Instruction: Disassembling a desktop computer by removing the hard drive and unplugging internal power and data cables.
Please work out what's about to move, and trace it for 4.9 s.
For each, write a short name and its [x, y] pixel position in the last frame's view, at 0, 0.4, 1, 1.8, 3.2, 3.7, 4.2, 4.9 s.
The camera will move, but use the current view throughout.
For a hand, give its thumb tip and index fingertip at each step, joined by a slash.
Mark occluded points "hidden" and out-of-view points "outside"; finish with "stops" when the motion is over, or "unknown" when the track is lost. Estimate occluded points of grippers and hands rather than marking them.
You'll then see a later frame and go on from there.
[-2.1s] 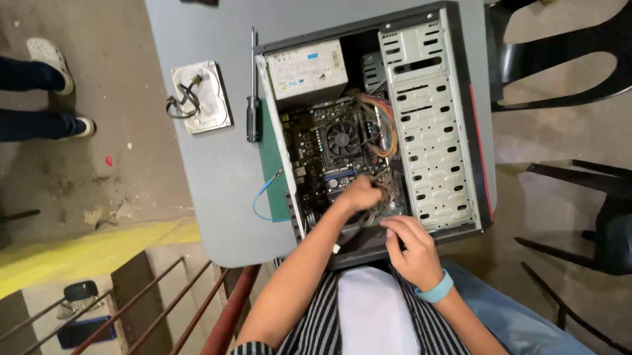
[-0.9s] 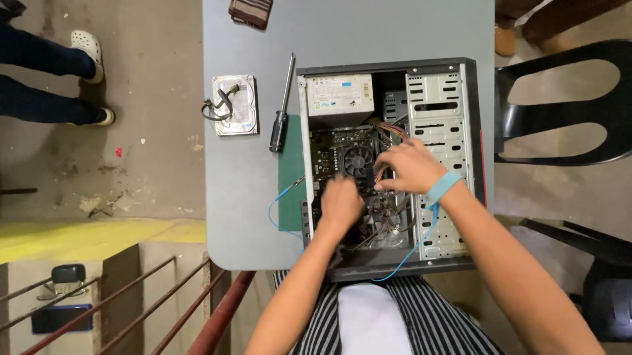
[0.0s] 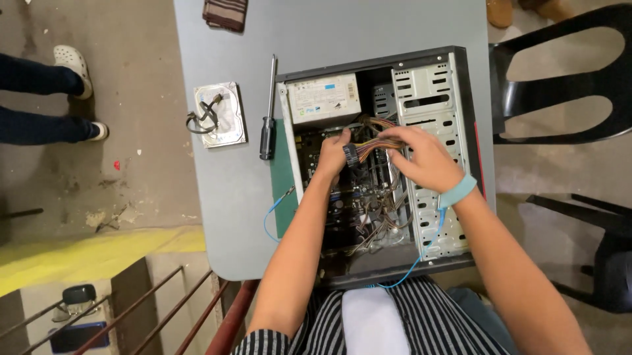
multicolored power cable bundle: [376, 145] [384, 138] [390, 132] [393, 139] [380, 128] [393, 144] stops
left hand: [346, 131]/[355, 143] [368, 126]/[372, 141] [386, 190]/[384, 181] [359, 196]/[356, 172] [349, 191]/[344, 153] [385, 176]/[373, 161] [349, 159]/[342, 164] [347, 141]/[348, 131]
right hand: [390, 150]/[380, 132] [383, 174]/[384, 165] [355, 139]/[355, 134] [358, 133]/[355, 138] [360, 142]/[364, 142] [437, 178]/[435, 166] [378, 198]/[380, 185] [372, 210]/[378, 188]

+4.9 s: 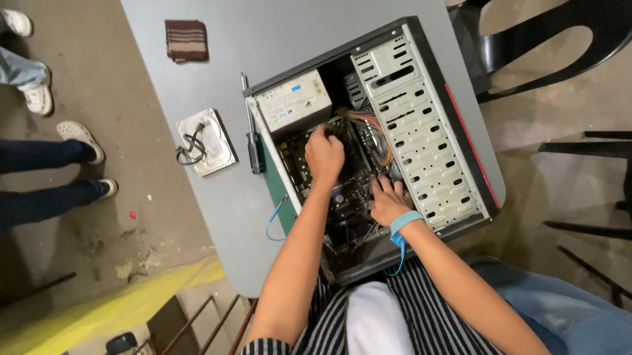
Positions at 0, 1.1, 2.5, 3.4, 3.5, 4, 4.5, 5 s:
green RAM stick: hidden hidden hidden hidden hidden [354, 200] [311, 215] [291, 229]
left hand: [331, 140]/[330, 130] [343, 124]/[342, 118] [337, 139]/[336, 137] [316, 208]/[315, 190] [317, 210]/[316, 192] [346, 242]/[339, 216] [315, 254]/[311, 244] [280, 232]/[283, 235]
right hand: [373, 200]/[374, 177] [368, 199]/[372, 174] [368, 189]/[370, 174] [360, 151]/[368, 151] [361, 150]/[369, 150] [352, 199]/[356, 214] [315, 223]/[308, 216] [291, 234]/[296, 248]

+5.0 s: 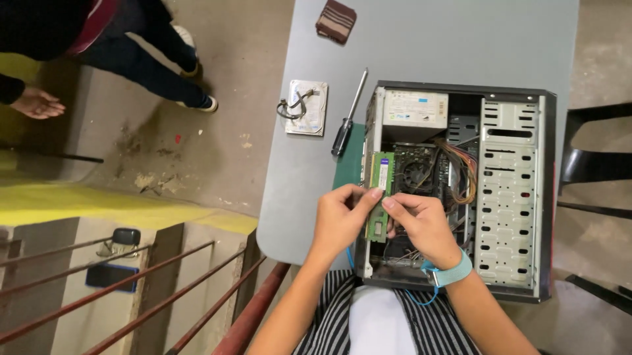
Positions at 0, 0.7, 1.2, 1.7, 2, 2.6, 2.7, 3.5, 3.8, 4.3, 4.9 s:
green RAM stick: [379, 196] [359, 179] [306, 160] [301, 164] [306, 178] stops
multicolored power cable bundle: [467, 171] [467, 171] [467, 171] [467, 171] [467, 171] [467, 171] [467, 171] [467, 171] [468, 171] [453, 164] [453, 174]
left hand: [378, 191]/[374, 196] [355, 193]/[350, 181] [304, 170]/[301, 164] [308, 176]/[298, 171] [314, 193]/[301, 188] [343, 189]/[339, 184] [352, 188]/[349, 182] [430, 209]/[419, 215] [457, 219]/[457, 192] [443, 183]/[440, 181] [431, 179]/[431, 169]
right hand: [387, 197]/[381, 212] [365, 183]/[358, 187] [469, 234]/[461, 224] [490, 243]/[485, 236] [373, 217]/[373, 208] [423, 201]/[423, 192] [473, 211]/[474, 202] [495, 229]/[509, 217] [491, 233]/[505, 219] [492, 237]/[504, 220] [473, 173]/[473, 181]

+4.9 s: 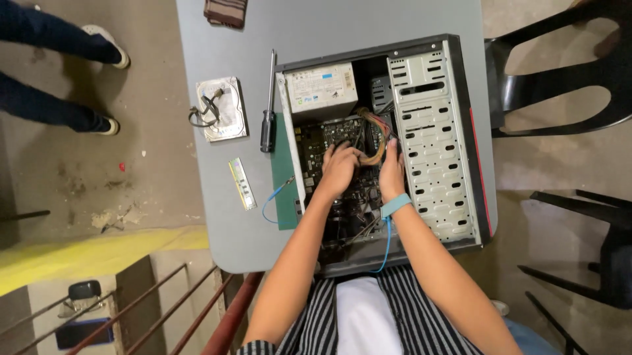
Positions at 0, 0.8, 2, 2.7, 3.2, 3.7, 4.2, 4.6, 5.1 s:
left hand: [356, 156]/[357, 145] [366, 123]/[342, 143] [343, 137]/[345, 141] [379, 204]/[373, 191] [395, 239]/[383, 248] [335, 191]/[339, 176] [318, 194]/[313, 143] [299, 205]/[288, 186] [254, 203]/[260, 197]
right hand: [391, 141]/[400, 145] [382, 123]/[370, 138] [366, 116]/[364, 127] [375, 128]/[368, 136] [374, 139]/[380, 142] [379, 114]/[371, 122] [379, 110]/[377, 117] [367, 125]/[383, 120] [373, 125]/[377, 117]

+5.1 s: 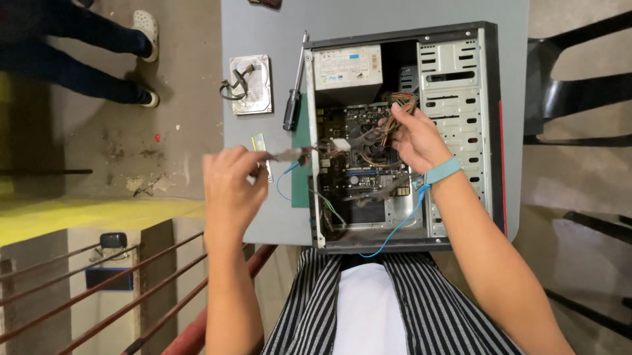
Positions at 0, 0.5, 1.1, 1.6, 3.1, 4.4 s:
left hand: [265, 165]/[270, 160] [325, 149]/[337, 153] [363, 131]/[369, 125] [379, 131]/[384, 135] [382, 155]/[375, 146] [365, 195]/[354, 169]
right hand: [391, 107]/[398, 101] [390, 124]/[410, 117] [367, 138]/[382, 128] [381, 187]/[383, 173] [402, 214]/[412, 208] [390, 187]/[400, 155]

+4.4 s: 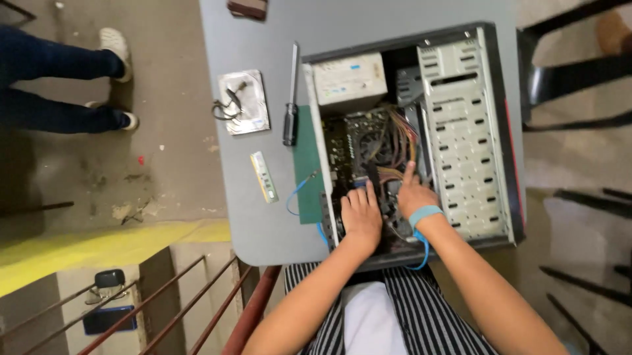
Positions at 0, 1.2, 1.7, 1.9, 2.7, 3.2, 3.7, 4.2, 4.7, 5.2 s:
desktop computer case: [412, 146] [410, 151] [415, 153] [414, 155] [413, 155] [414, 152] [415, 146] [419, 151] [401, 175] [450, 189]
multicolored power cable bundle: [405, 146] [419, 137] [419, 137] [419, 137] [419, 137] [419, 137] [419, 137] [419, 137] hidden hidden
left hand: [383, 210]/[369, 183] [339, 151]/[313, 149] [323, 168]/[332, 171] [298, 181]/[299, 172] [310, 182]/[317, 177] [321, 182]/[320, 176] [322, 192]/[318, 179] [301, 179]/[307, 180] [309, 188]/[332, 192] [389, 212]/[392, 213]
right hand: [405, 198]/[412, 164] [473, 154]/[514, 132] [486, 153]/[506, 148] [496, 152]/[514, 148] [489, 153]/[509, 148] [490, 155]/[503, 150] [400, 159]/[417, 143] [325, 170]/[333, 170] [448, 155]/[450, 174] [524, 163]/[520, 189]

